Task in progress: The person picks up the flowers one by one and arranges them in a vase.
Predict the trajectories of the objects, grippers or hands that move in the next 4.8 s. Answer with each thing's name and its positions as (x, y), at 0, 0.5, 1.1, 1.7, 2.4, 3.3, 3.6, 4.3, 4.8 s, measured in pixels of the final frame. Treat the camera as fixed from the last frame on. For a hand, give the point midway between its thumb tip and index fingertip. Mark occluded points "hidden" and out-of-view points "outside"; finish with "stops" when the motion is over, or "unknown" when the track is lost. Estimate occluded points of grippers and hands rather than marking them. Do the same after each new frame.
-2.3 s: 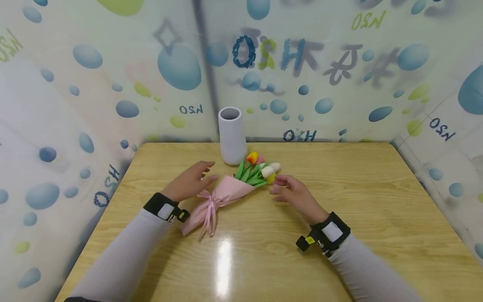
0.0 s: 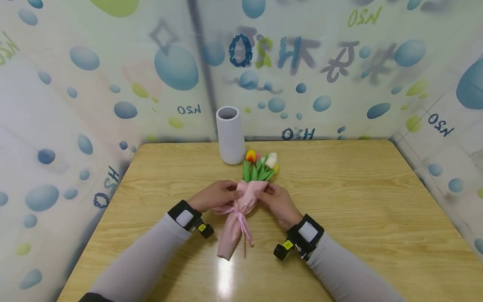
tulip bouquet in pink wrapping paper: (249, 195) (261, 194) (272, 192) (277, 190) stops
pink ribbon: (238, 212) (256, 212) (270, 210) (276, 207) stops
left hand: (238, 192) (251, 191) (260, 187) (265, 184) (259, 183) (254, 210) (253, 210) (255, 198) (258, 203)
right hand: (252, 188) (266, 183) (278, 178) (283, 175) (286, 176) (288, 197) (281, 212) (282, 217) (283, 226)

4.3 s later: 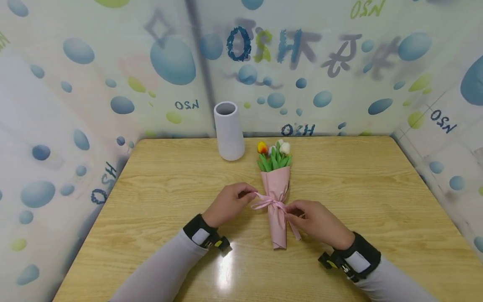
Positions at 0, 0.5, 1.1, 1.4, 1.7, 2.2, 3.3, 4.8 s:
left hand: (253, 196) (256, 200) (257, 202) (258, 203) (258, 204) (254, 201) (248, 199) (238, 189)
right hand: (281, 215) (281, 223) (283, 212) (283, 212) (283, 211) (284, 212) (299, 206) (312, 202)

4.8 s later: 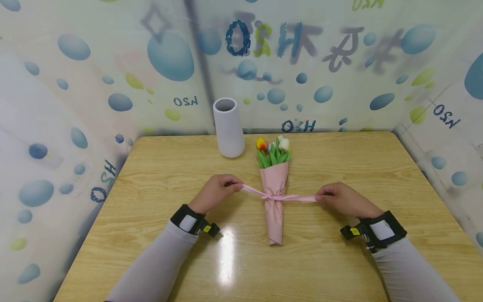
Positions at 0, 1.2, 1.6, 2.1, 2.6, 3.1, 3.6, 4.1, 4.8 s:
left hand: (239, 186) (236, 184) (250, 192) (259, 199) (257, 197) (251, 195) (243, 186) (232, 178) (209, 182)
right hand: (312, 199) (318, 194) (295, 197) (289, 203) (294, 206) (300, 205) (305, 204) (314, 197) (316, 197)

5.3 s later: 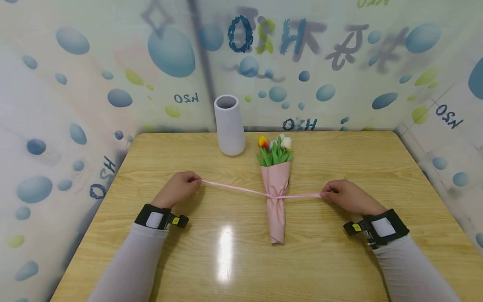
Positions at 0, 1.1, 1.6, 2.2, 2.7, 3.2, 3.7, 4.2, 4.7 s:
left hand: (197, 183) (217, 177) (261, 196) (266, 200) (264, 200) (262, 202) (258, 203) (263, 200) (263, 199)
right hand: (317, 196) (307, 181) (282, 190) (276, 198) (274, 199) (277, 199) (284, 201) (278, 200) (277, 200)

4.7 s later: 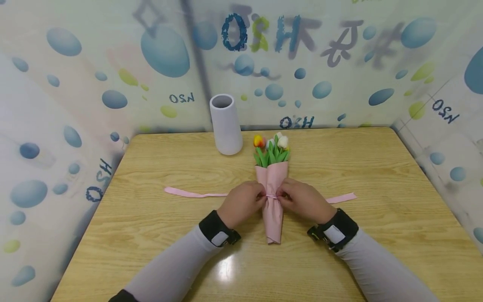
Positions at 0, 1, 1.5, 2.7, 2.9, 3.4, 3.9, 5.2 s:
pink ribbon: (272, 197) (272, 197) (272, 198) (275, 191) (275, 190) (276, 196) (269, 199) (263, 204)
left hand: (261, 199) (253, 200) (259, 195) (268, 192) (267, 190) (248, 186) (222, 191) (174, 190)
right hand: (275, 199) (285, 201) (275, 203) (274, 193) (275, 192) (290, 193) (307, 195) (357, 173)

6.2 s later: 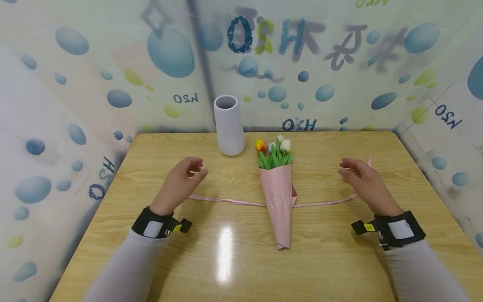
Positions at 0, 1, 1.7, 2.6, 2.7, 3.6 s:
tulip bouquet in pink wrapping paper: (277, 187) (276, 188) (277, 188) (280, 185) (281, 184) (288, 173)
left hand: (201, 167) (264, 192) (264, 189) (266, 189) (266, 188) (258, 178)
right hand: (337, 165) (290, 182) (277, 185) (275, 185) (276, 185) (286, 179)

